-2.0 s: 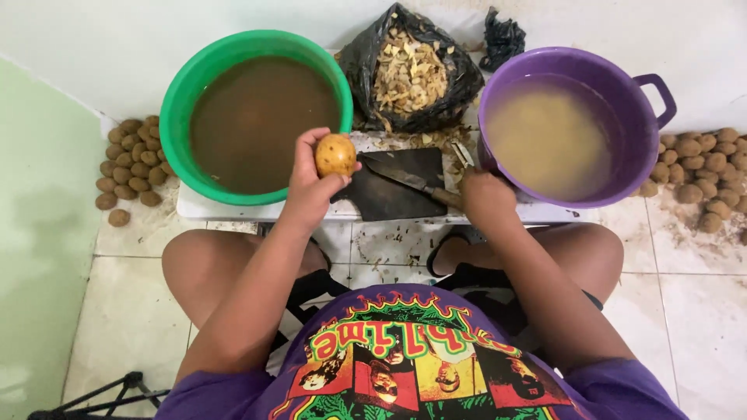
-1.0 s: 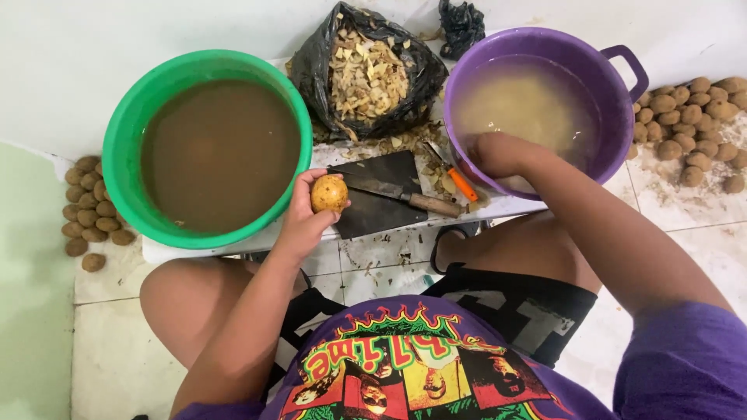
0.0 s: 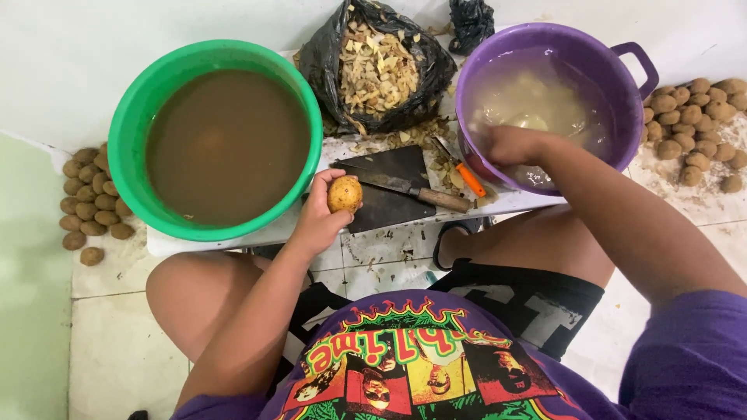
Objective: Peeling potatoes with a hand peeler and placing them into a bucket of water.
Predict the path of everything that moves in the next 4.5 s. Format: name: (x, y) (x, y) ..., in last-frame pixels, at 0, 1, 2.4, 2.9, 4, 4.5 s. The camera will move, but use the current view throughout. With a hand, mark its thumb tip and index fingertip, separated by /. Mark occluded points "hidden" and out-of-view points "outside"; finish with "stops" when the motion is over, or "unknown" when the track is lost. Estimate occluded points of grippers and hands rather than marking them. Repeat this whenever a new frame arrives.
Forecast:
wooden-handled knife: (410, 190) (410, 190) (410, 190) (410, 190) (411, 187) (403, 176)
left hand: (346, 218)/(339, 175) (349, 223)/(348, 180) (351, 219)/(351, 182) (352, 215)/(350, 181) (346, 182)/(355, 167) (347, 184)/(357, 170)
right hand: (487, 161)/(491, 165) (495, 156)/(487, 159) (545, 70)/(578, 64) (592, 92)/(551, 63) (459, 187)/(466, 195) (444, 188)/(458, 156)

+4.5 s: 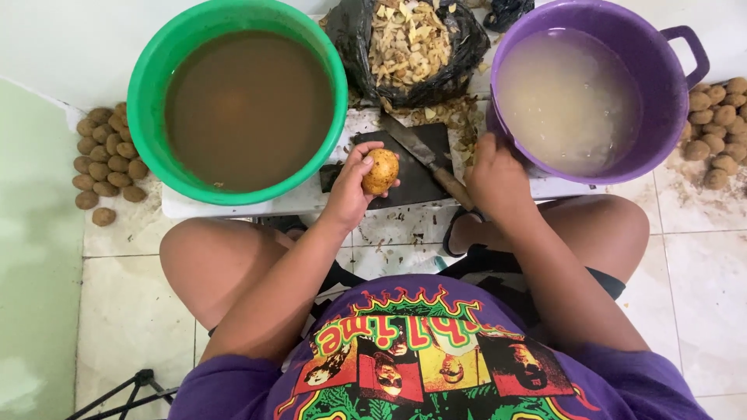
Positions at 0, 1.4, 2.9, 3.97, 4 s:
left hand: (369, 159)/(379, 146) (399, 189)/(376, 133) stops
right hand: (467, 172)/(486, 139) (425, 187)/(428, 167) (421, 193)/(421, 178) stops

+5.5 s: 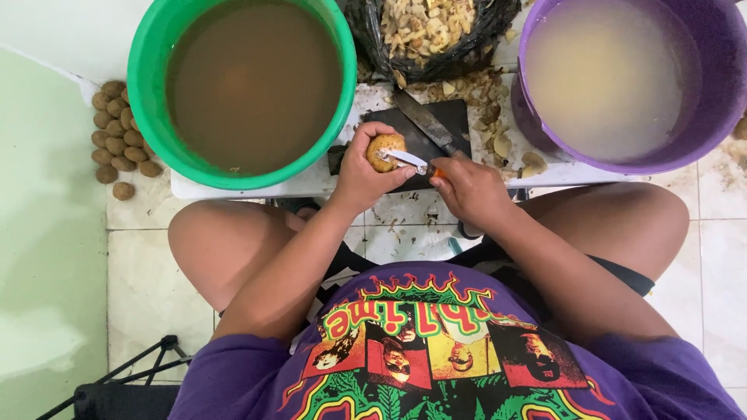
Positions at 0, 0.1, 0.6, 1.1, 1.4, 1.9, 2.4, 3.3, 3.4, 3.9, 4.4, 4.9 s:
yellow-brown potato: (386, 152) (386, 154) (386, 154) (385, 148) (397, 159) (387, 150) (396, 155) (385, 143) (385, 144) (379, 135) (388, 137) (388, 140)
orange-handled peeler: (430, 169) (429, 169) (434, 161) (441, 155) (447, 151) (443, 160) (438, 163) (448, 152) (449, 149) (435, 163) (431, 166) (429, 170)
left hand: (414, 173)/(388, 133) (413, 172)/(386, 135) (412, 162)/(378, 136) (400, 152)/(379, 125) (414, 165)/(405, 130) (414, 169)/(382, 110) (418, 177)/(390, 114) (384, 148)/(386, 122) (378, 138)/(382, 121) (370, 132)/(372, 110) (404, 174)/(383, 116) (413, 179)/(386, 119)
right hand: (433, 180)/(434, 163) (434, 179)/(434, 163) (436, 171)/(440, 157) (439, 164)/(449, 147) (443, 158)/(454, 144) (441, 168)/(450, 152) (436, 173)/(442, 162) (448, 163)/(452, 148) (450, 159)/(453, 145) (436, 172)/(440, 152) (432, 175)/(432, 159) (430, 179)/(431, 162)

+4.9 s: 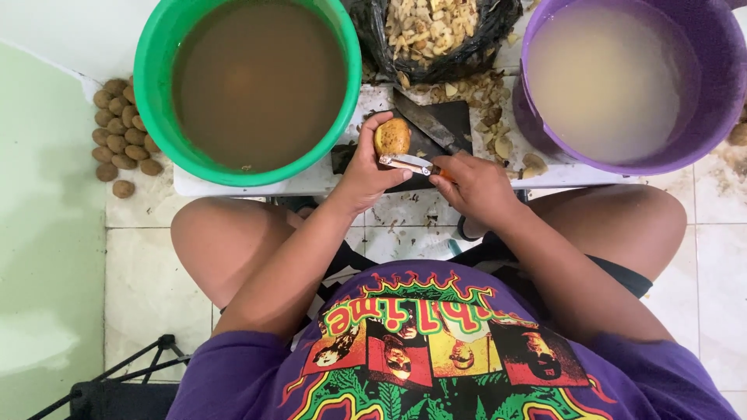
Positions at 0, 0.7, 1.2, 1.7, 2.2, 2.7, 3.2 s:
left hand: (416, 178)/(390, 118) (417, 176)/(391, 123) (414, 175)/(387, 124) (414, 173)/(387, 125) (414, 172)/(387, 125) (417, 175)/(397, 123) (419, 170)/(399, 130)

